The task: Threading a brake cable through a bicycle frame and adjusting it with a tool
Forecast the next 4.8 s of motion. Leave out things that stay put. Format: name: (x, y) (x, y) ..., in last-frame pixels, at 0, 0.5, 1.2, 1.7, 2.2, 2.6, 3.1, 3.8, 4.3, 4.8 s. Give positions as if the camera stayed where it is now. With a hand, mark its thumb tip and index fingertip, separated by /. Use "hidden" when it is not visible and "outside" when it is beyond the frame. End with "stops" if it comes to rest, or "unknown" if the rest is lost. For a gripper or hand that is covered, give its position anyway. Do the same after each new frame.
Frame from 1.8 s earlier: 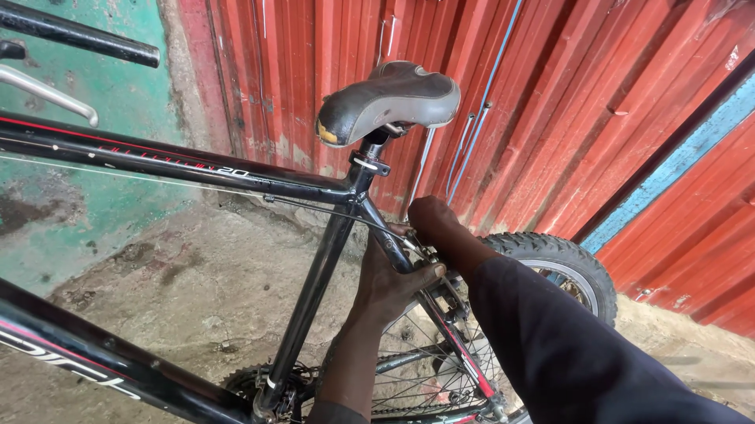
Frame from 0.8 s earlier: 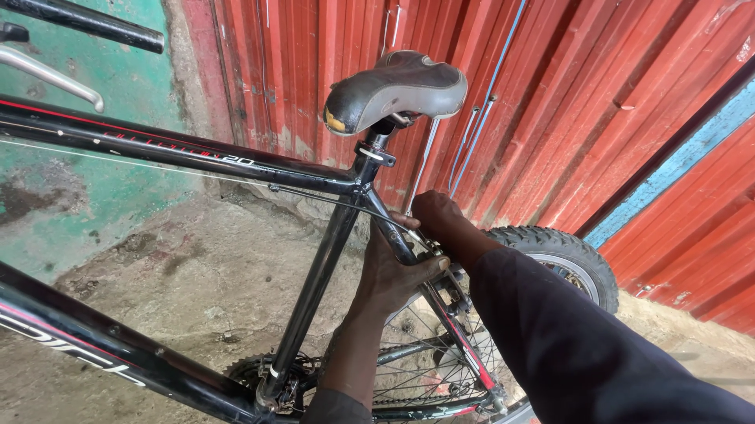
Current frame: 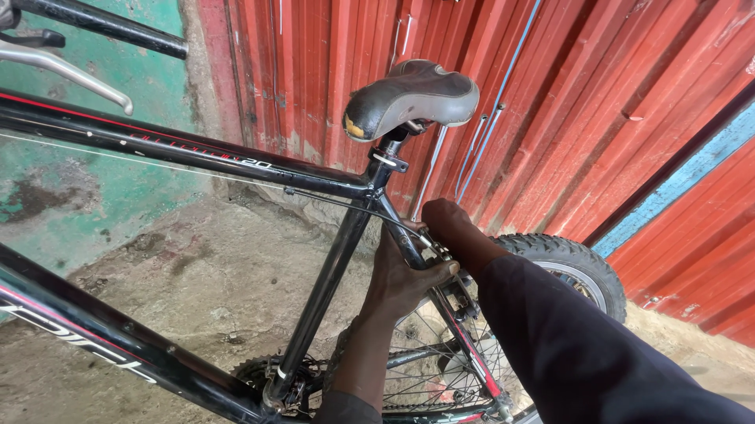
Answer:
folding hex key multi-tool: hidden hidden hidden hidden hidden hidden hidden (459, 207) (475, 213) (464, 214)
left hand: (455, 267)/(417, 228) (454, 267)/(417, 229) (453, 264)/(401, 247) (454, 268)/(431, 241) (454, 266)/(433, 241) (452, 263)/(434, 238) (449, 260)/(433, 239) (441, 265)/(426, 246) (450, 265)/(436, 246) (456, 268)/(438, 247)
right hand: (428, 222)/(428, 224) (431, 216)/(435, 220) (429, 222)/(434, 225) (430, 223)/(431, 222) (430, 225)/(432, 229) (429, 215)/(430, 221) (430, 214)/(433, 220) (456, 195)/(461, 197) (447, 197)/(446, 206) (461, 230)/(450, 219)

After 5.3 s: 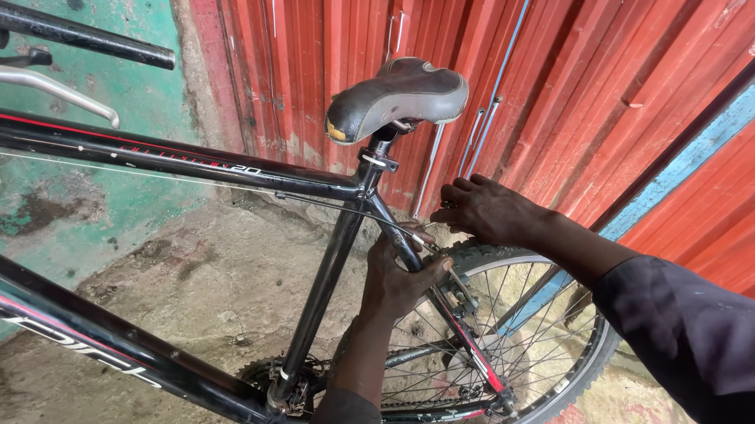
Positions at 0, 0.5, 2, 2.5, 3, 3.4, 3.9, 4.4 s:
right hand: (448, 233)/(443, 220) (451, 232)/(445, 220) (450, 197)/(448, 183) (470, 211)/(456, 197) (448, 196)/(453, 203) (445, 177)/(471, 202) (451, 227)/(439, 199) (452, 209)/(451, 203)

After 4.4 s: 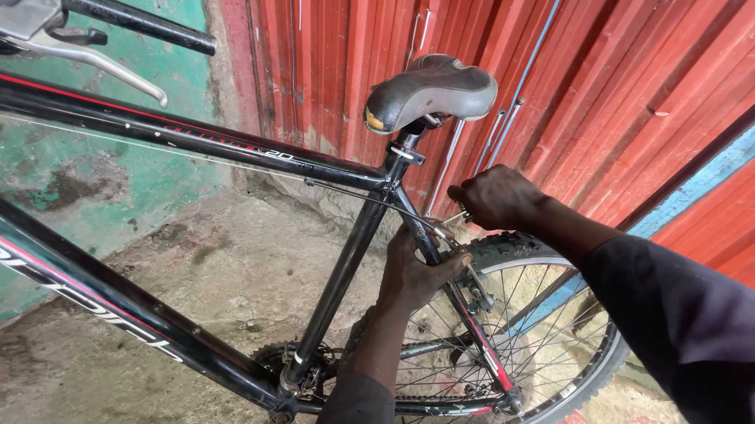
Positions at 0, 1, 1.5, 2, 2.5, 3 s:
right hand: (469, 207)/(468, 201) (464, 228)/(471, 216) (457, 218)/(469, 215) (459, 233)/(468, 219) (476, 236)/(479, 212) (482, 223)/(477, 208)

